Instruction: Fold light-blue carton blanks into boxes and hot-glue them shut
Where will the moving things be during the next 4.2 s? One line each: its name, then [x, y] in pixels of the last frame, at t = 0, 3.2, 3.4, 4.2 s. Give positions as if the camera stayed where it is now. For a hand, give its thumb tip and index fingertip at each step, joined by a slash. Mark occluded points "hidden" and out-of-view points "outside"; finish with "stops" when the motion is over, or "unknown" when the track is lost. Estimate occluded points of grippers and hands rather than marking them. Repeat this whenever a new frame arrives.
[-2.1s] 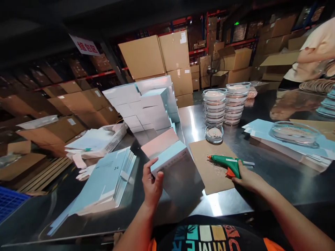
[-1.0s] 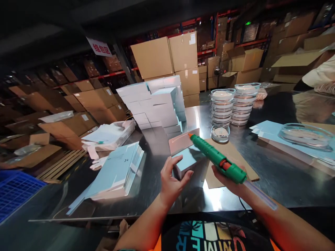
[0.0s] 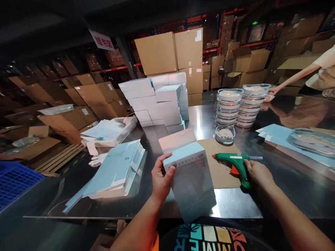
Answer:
light-blue carton box: [189, 178] [196, 171] [189, 170] [183, 166]
round lidded glass container: [225, 135] [197, 160] [188, 165] hidden
left hand: [173, 165]/[170, 154] [194, 192]/[186, 171] unknown
right hand: [238, 154]/[245, 166] [213, 179]/[215, 149] [202, 176]/[198, 158] [245, 176]/[246, 174]

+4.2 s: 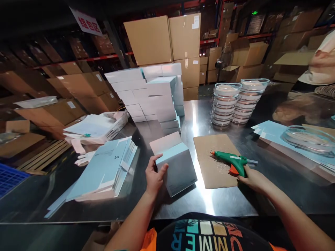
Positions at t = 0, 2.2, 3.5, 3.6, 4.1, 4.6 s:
light-blue carton box: [177, 166] [192, 170] [189, 171] [192, 172] [196, 175] [196, 173]
left hand: [167, 162]/[162, 156] [182, 163]/[176, 155] [184, 181]/[189, 167] [183, 181]/[192, 170] [183, 181]/[192, 173] [184, 183]/[191, 173]
right hand: [239, 174]/[241, 172] [239, 152]/[240, 163] [202, 176]/[192, 168] [202, 178]/[193, 168] [203, 181]/[195, 164] [204, 181]/[196, 167]

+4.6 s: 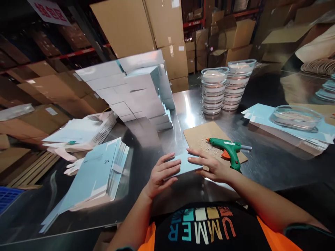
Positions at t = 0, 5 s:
left hand: [176, 179]/[181, 168] [187, 168]/[165, 146]
right hand: [196, 174]/[187, 161] [204, 157]/[200, 137]

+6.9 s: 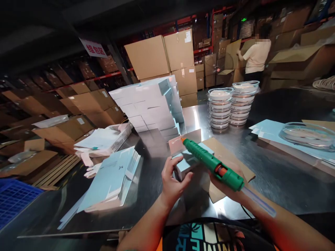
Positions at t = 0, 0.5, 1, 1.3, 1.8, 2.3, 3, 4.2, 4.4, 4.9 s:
green hot glue gun: [215, 164] [223, 161] [225, 162] stops
light-blue carton box: [193, 171] [191, 170] [192, 181] [202, 181] [198, 179] [195, 176] [166, 143] [176, 151] [176, 150] [207, 177]
round lidded glass container: [220, 94] [220, 94] [220, 94] [220, 94] [220, 94] [220, 94] [219, 96] [237, 93] [233, 92] [208, 161]
stack of lidded glass containers: [220, 114] [220, 114] [220, 114] [220, 114] [220, 114] [220, 114] [217, 114] [232, 124] stops
left hand: [191, 171]/[183, 159] [189, 172]/[181, 160] [175, 166]/[171, 156] [188, 173]/[185, 160] [187, 176]/[177, 160] [187, 178]/[192, 167] [152, 148]/[144, 143] [169, 165]/[161, 155] [171, 166]/[161, 155] [191, 188]/[186, 167]
right hand: [209, 172]/[213, 174] [216, 168]/[221, 173] [229, 152]/[231, 165] [213, 150]/[205, 144] [210, 175]/[205, 155] [206, 172]/[197, 165] [212, 105]/[216, 96] [244, 94]/[242, 94] [237, 96]/[239, 97] [196, 144]/[200, 149]

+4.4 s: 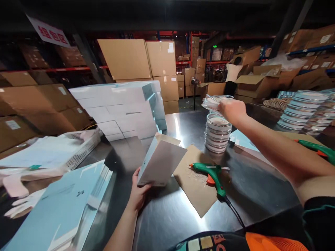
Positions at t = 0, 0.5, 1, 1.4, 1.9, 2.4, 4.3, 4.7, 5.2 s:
green hot glue gun: [211, 172] [211, 172] [211, 172] [211, 172] [209, 171] [228, 168] [214, 173] stops
light-blue carton box: [160, 162] [194, 190] [186, 187] [183, 198] [175, 190] [181, 192] [185, 191] [181, 195] [177, 194]
round lidded glass container: [216, 103] [200, 177] hidden hidden hidden hidden hidden hidden hidden
left hand: [153, 182]/[141, 169] [178, 206]/[171, 181] [177, 201]/[167, 178] [172, 207]/[166, 183] [164, 188]/[159, 178] [169, 182]/[162, 175] [176, 190]/[169, 178] [170, 193]/[162, 183] [170, 198]/[174, 191]
right hand: [220, 108]/[222, 109] [187, 157]/[191, 162] [203, 195]/[202, 169] [190, 180]/[189, 169] [213, 184]/[214, 177] [215, 183]/[211, 173] [192, 168]/[185, 162] [193, 194]/[186, 170] [192, 190]/[183, 186]

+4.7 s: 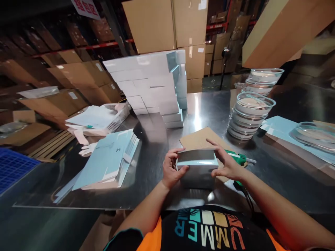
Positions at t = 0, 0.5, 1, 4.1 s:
light-blue carton box: [198, 169] [195, 168] [205, 169] [190, 117]
left hand: [187, 166]/[181, 156] [187, 170]/[191, 165] [191, 177]/[201, 171] [151, 95]/[145, 94]
right hand: [210, 172]/[205, 150] [208, 169]/[200, 163] [209, 178]/[211, 147] [185, 98]/[189, 96]

